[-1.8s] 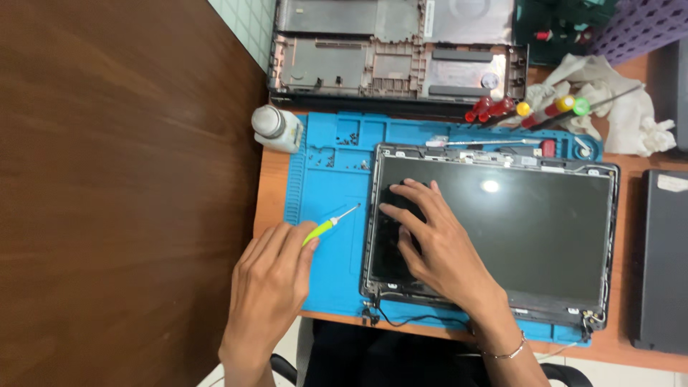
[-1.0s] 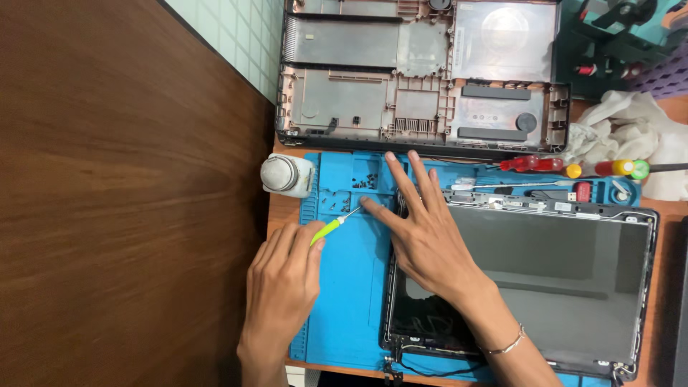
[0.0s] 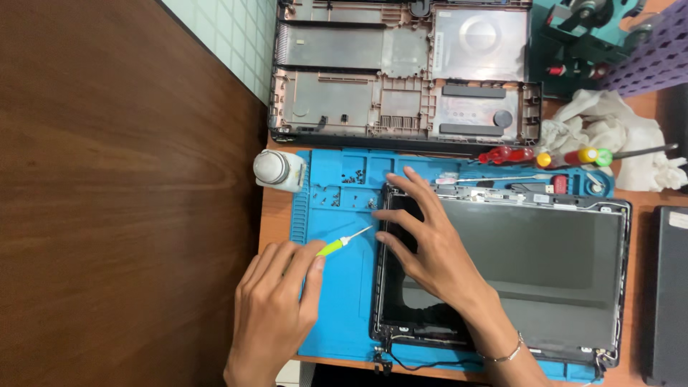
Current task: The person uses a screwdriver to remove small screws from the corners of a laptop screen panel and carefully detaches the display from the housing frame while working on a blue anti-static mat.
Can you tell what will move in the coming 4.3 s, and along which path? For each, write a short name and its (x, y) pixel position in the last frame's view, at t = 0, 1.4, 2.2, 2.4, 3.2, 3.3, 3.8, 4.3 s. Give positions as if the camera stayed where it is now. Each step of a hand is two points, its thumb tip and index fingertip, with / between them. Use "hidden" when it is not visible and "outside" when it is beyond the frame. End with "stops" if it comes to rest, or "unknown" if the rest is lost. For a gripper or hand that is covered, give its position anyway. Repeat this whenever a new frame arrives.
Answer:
lime-green precision screwdriver: (332, 247) (381, 354) (384, 361) (385, 363) (380, 362) (372, 359) (360, 354) (356, 348)
left hand: (317, 259)/(318, 247) (375, 368)/(367, 368) (370, 365)/(372, 371) (375, 382)/(391, 362) (370, 384)/(387, 361) (368, 378)/(380, 360) (355, 369)/(370, 352) (355, 361)/(364, 349)
right hand: (378, 241)/(374, 219) (409, 324)/(398, 312) (411, 343)/(405, 333) (411, 346)/(407, 336) (413, 342)/(409, 332) (415, 336)/(408, 328) (411, 312)/(405, 302) (411, 313)/(403, 301)

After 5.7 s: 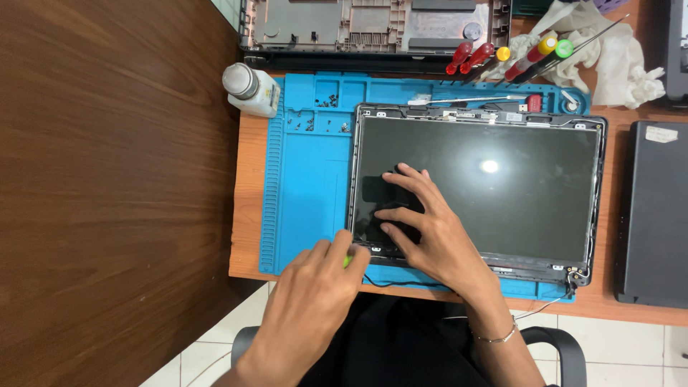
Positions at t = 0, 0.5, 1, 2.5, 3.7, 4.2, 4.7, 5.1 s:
lime-green precision screwdriver: (347, 260) (353, 261) hidden (303, 142) (296, 145) (290, 149) (294, 167) (302, 185)
left hand: (342, 278)/(348, 266) (341, 278)/(346, 267) (335, 274)/(340, 277) (290, 164)/(292, 138) (286, 162)/(286, 145) (278, 161)/(279, 148) (279, 176)/(281, 171) (285, 196)/(285, 188)
right hand: (383, 229)/(377, 217) (383, 231)/(375, 218) (383, 231)/(375, 220) (374, 151)/(336, 117) (366, 155)/(333, 128) (349, 145)/(336, 118) (343, 161)/(342, 151) (351, 176)/(352, 166)

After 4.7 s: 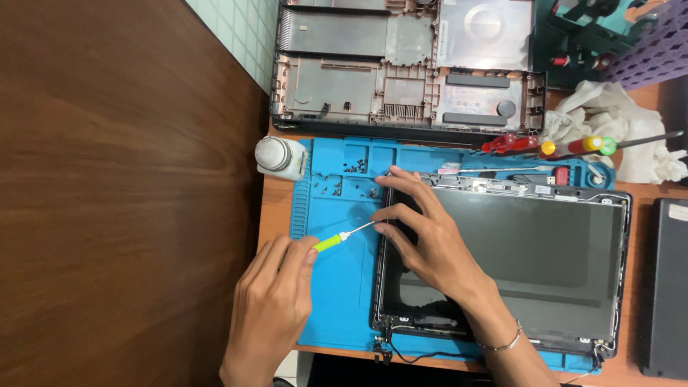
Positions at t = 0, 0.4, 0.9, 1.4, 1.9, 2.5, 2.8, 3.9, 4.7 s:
lime-green precision screwdriver: (328, 243) (338, 267) (360, 302) hidden hidden (389, 345) (389, 346) hidden hidden
left hand: (312, 253)/(313, 247) (321, 280)/(320, 270) (352, 321)/(349, 302) (379, 357)/(372, 353) (373, 359)/(373, 356) (377, 368)/(394, 349) (378, 368)/(393, 350) (363, 357)/(373, 345) (378, 351)/(371, 350)
right hand: (376, 231)/(375, 220) (386, 251)/(387, 240) (390, 285)/(391, 270) (410, 316)/(407, 302) (408, 327)/(407, 310) stops

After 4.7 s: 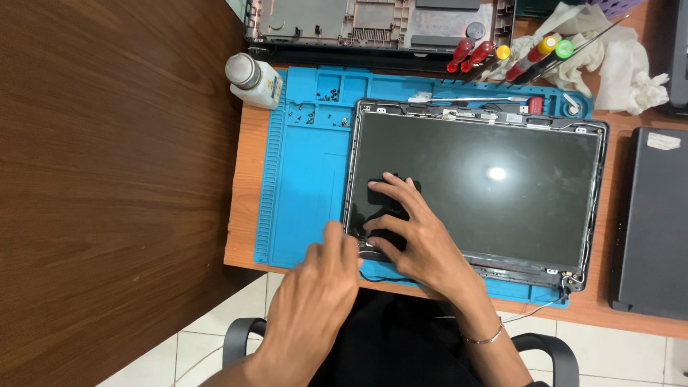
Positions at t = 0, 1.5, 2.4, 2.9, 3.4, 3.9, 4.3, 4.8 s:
left hand: (340, 264)/(332, 261) (329, 265)/(330, 264) (328, 263)/(332, 263) (332, 262)/(337, 262) (318, 278)/(327, 267) (315, 275)/(326, 261) (322, 276)/(329, 265) (324, 268)/(329, 264)

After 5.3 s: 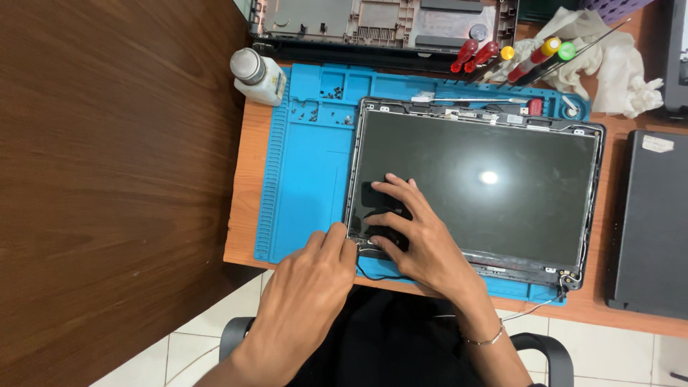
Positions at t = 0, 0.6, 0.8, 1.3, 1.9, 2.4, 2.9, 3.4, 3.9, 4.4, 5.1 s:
lime-green precision screwdriver: hidden hidden hidden hidden hidden (326, 176) (330, 171) (327, 172) (309, 174) (309, 174) (293, 156)
laptop screen in black housing: (475, 190) (475, 190) (475, 190) (475, 190) (475, 190) (475, 190) (470, 193) (473, 196) (459, 196) (452, 196) (450, 195)
left hand: (328, 272)/(333, 263) (324, 266)/(331, 259) (329, 261)/(328, 260) (338, 264)/(343, 259) (337, 248)/(324, 251) (314, 182)/(320, 198) (321, 177)/(331, 193) (314, 176)/(334, 196) (294, 180)/(326, 187) (295, 178)/(322, 191) (287, 160)/(289, 160)
right hand: (373, 242)/(367, 225) (374, 243)/(369, 227) (374, 244)/(368, 226) (374, 245)/(368, 227) (389, 232)/(383, 212) (531, 212)/(562, 184) (557, 215)/(594, 188) (573, 214)/(598, 183) (561, 214)/(584, 182) (556, 213)/(577, 183) (417, 161)/(431, 121)

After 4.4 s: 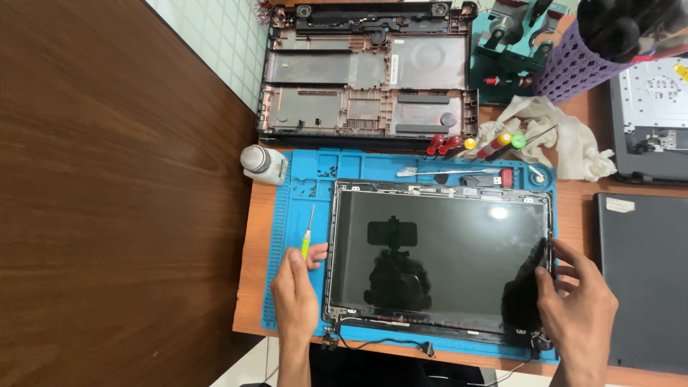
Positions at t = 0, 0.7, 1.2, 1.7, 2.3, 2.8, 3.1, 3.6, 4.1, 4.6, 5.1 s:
lime-green precision screwdriver: (306, 243) (291, 228) (271, 193) (294, 171) (294, 181) (298, 188) (299, 188) (302, 187) (313, 190) (321, 181) (331, 182)
left hand: (294, 249)/(319, 258) (285, 233)/(287, 231) (280, 191)/(271, 186) (303, 168)/(296, 163) (290, 177)/(288, 176) (297, 183)/(294, 182) (301, 184)/(297, 182) (308, 183)/(302, 179) (323, 191)/(314, 180) (333, 182)/(324, 175) (341, 186)/(333, 176)
right hand: (540, 270)/(556, 241) (405, 232)/(414, 195) (352, 198)/(355, 171) (349, 190)/(351, 172) (345, 191)/(348, 172) (348, 194)/(349, 187) (348, 195)/(348, 187) (349, 194)/(349, 187) (352, 196)/(351, 185) (360, 201)/(362, 190) (362, 200)/(362, 190)

